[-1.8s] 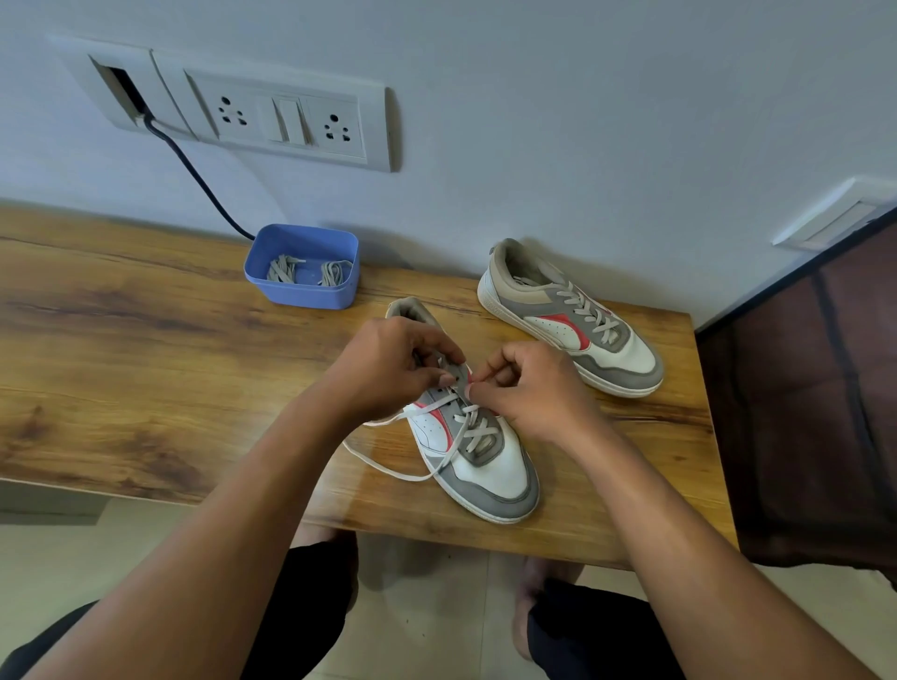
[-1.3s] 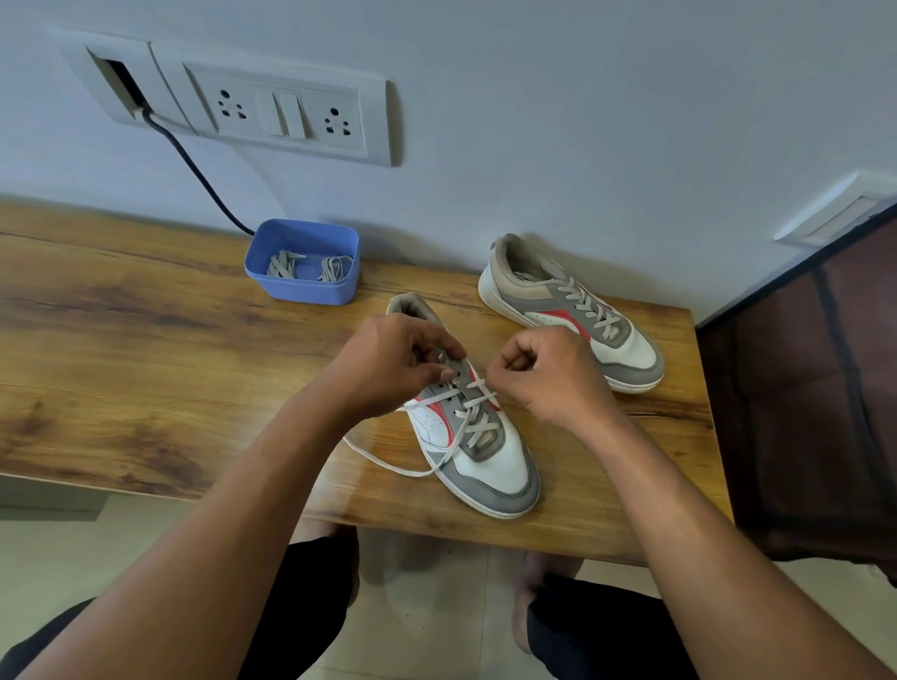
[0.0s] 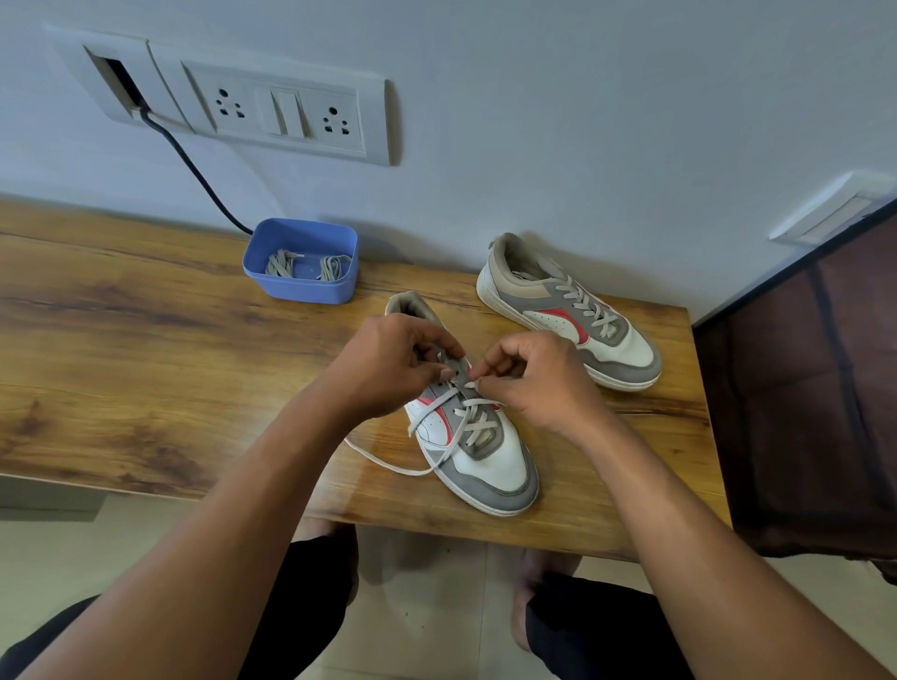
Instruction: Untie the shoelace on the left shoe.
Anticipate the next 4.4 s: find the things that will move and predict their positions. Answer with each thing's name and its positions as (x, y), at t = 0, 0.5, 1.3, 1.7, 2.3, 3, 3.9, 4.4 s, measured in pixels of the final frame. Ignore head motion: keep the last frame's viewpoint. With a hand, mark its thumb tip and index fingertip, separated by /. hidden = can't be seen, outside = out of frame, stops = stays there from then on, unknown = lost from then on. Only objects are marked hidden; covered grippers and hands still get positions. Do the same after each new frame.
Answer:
white and grey sneaker with red trim: (462, 412) (462, 411) (458, 409) (459, 393) (460, 402) stops
left hand: (450, 372)/(462, 354) (449, 369)/(463, 352) (446, 367)/(464, 347) (447, 350)/(448, 351) (451, 392)/(437, 399) (452, 396)/(437, 408) (458, 412)/(430, 424) (449, 417)/(435, 430)
right hand: (476, 390)/(476, 382) (498, 369)/(495, 365) (515, 364)/(509, 358) (500, 372)/(472, 326) (467, 362)/(477, 349) (460, 358)/(476, 356) stops

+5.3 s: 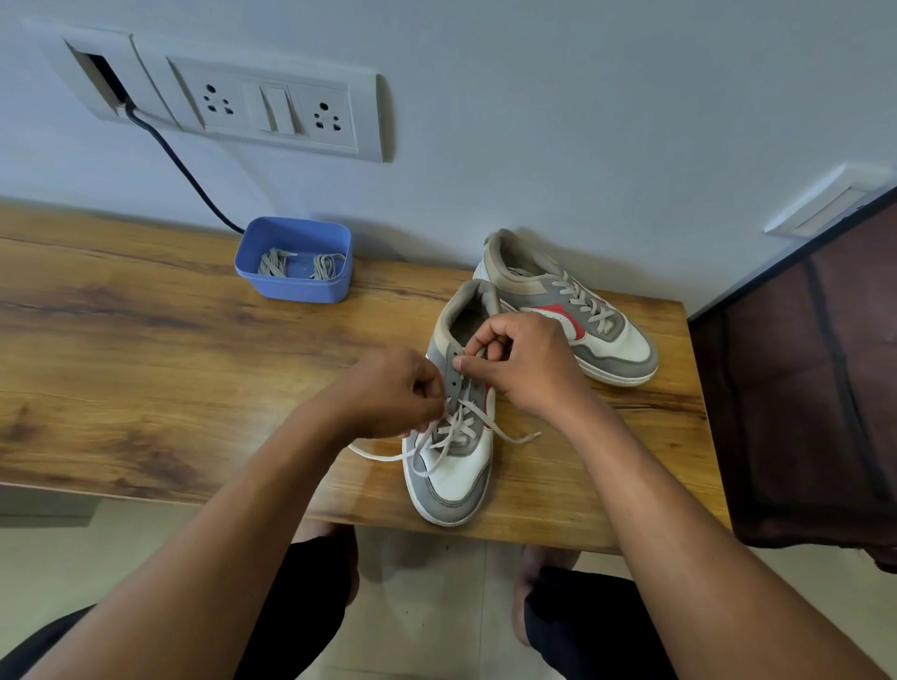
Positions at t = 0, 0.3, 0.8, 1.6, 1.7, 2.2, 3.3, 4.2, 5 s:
off-white shoelace: (451, 426) (449, 427) (439, 434) (436, 435) (433, 435) (433, 436) (446, 425) stops
left hand: (444, 410)/(432, 425) (452, 407)/(435, 422) (435, 416)/(421, 430) (446, 413)/(424, 426) (430, 410)/(417, 427) (411, 397)/(396, 406) (458, 365)/(468, 328) stops
right hand: (456, 363)/(470, 359) (456, 364)/(471, 359) (456, 364)/(471, 360) (456, 366)/(470, 360) (456, 365)/(469, 359) (456, 365)/(468, 359) (461, 390)/(480, 404) (464, 394)/(484, 408) (476, 390)/(487, 387)

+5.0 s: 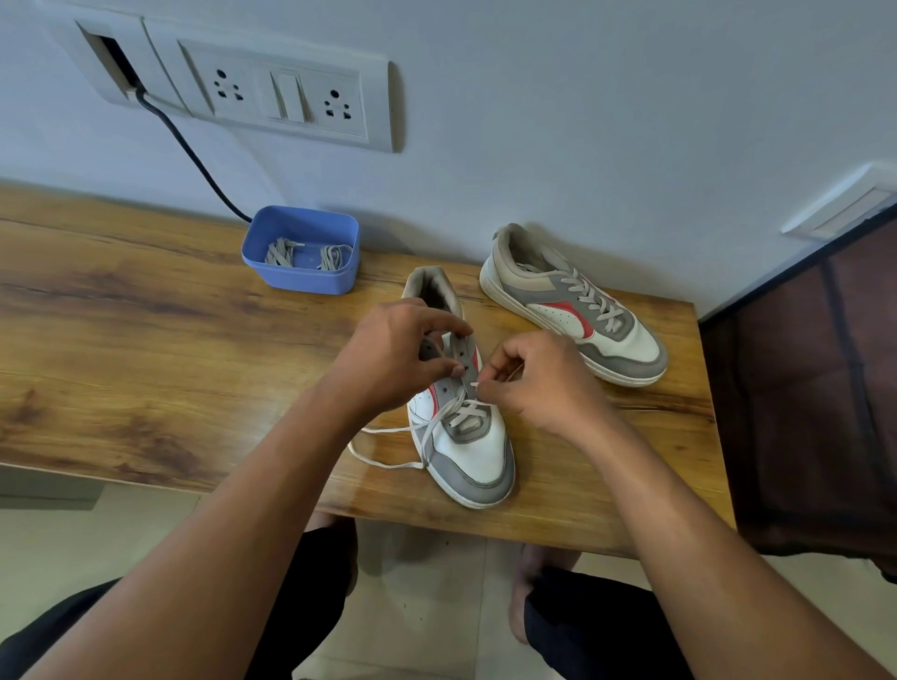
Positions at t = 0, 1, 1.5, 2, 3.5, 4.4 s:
off-white shoelace: (446, 415) (456, 409) (458, 409) (456, 410) (463, 410) (456, 422)
left hand: (462, 364)/(470, 323) (461, 363)/(469, 323) (460, 362)/(467, 322) (462, 364)/(469, 323) (441, 392)/(432, 406) (436, 399)/(423, 403)
right hand: (481, 386)/(493, 383) (488, 380)/(494, 375) (507, 363)/(514, 364) (484, 382)/(492, 379) (475, 365)/(466, 320) (451, 353)/(477, 361)

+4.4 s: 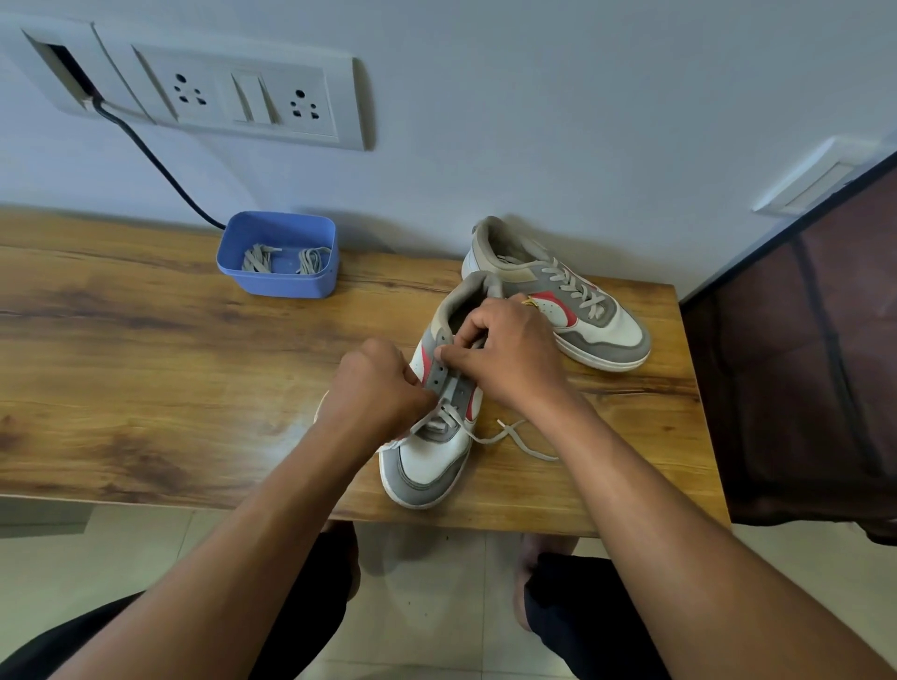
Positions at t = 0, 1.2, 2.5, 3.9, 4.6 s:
off-white shoelace: (446, 418) (439, 412) (429, 411) (417, 414) (405, 419)
left hand: (424, 396)/(411, 401) (419, 409)/(407, 417) (409, 400)/(399, 422) (411, 379)/(392, 397) (427, 380)/(407, 394)

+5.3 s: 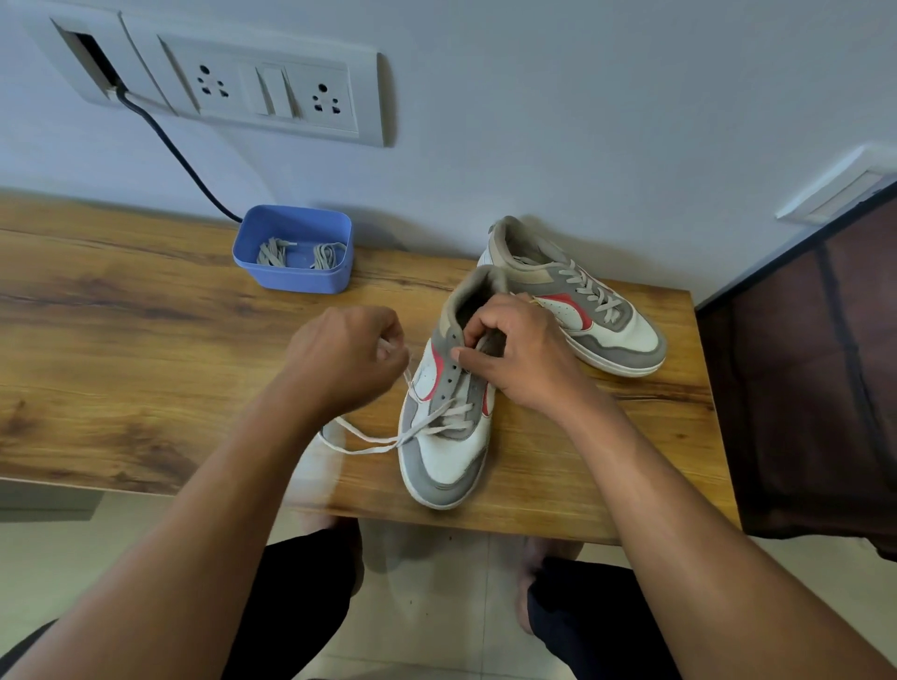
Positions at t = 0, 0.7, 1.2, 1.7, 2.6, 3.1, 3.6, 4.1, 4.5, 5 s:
off-white shoelace: (421, 423) (443, 419) (446, 418) (443, 414) (451, 408) (460, 399) (462, 399) (473, 400) stops
left hand: (407, 348)/(404, 345) (456, 355)/(461, 317) (456, 359)/(459, 318) (456, 358)/(456, 318) (456, 358)/(452, 322) stops
right hand: (452, 357)/(465, 351) (467, 378)/(486, 383) (464, 383)/(486, 397) (473, 385)/(493, 397) (482, 380)/(490, 375) (501, 361)/(509, 357) (485, 373)/(490, 371) (505, 358)/(509, 355) (492, 368)/(495, 363) (504, 364)/(507, 357)

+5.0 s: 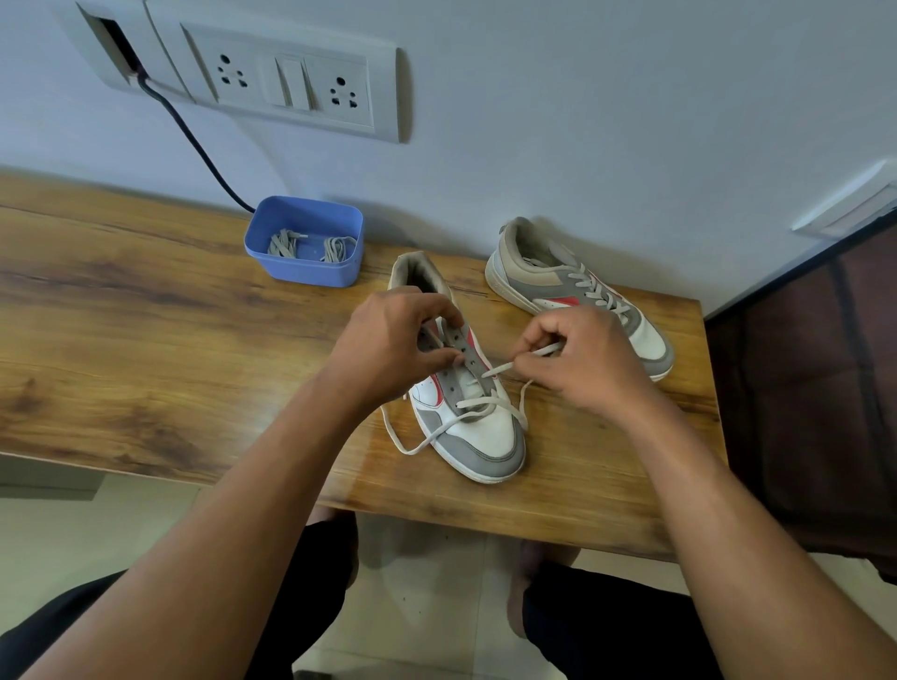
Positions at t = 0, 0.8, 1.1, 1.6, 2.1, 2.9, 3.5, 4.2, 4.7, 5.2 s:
off-white shoelace: (482, 400) (475, 397) (473, 402) (442, 421) (461, 413) (469, 409) (461, 399) (471, 399) (476, 401) (483, 402)
left hand: (461, 355)/(457, 321) (462, 318)/(437, 340) (463, 385)/(424, 394) (421, 374)/(437, 364) (445, 363)/(462, 349) (438, 357)/(453, 354) stops
right hand: (509, 365)/(512, 358) (483, 363)/(473, 355) (475, 374)/(471, 365) (460, 398)/(462, 389) (483, 397)/(487, 388) (484, 391)/(492, 381) (462, 394)/(470, 380) (476, 375)/(481, 367) (477, 396)/(479, 379) (504, 367)/(509, 362)

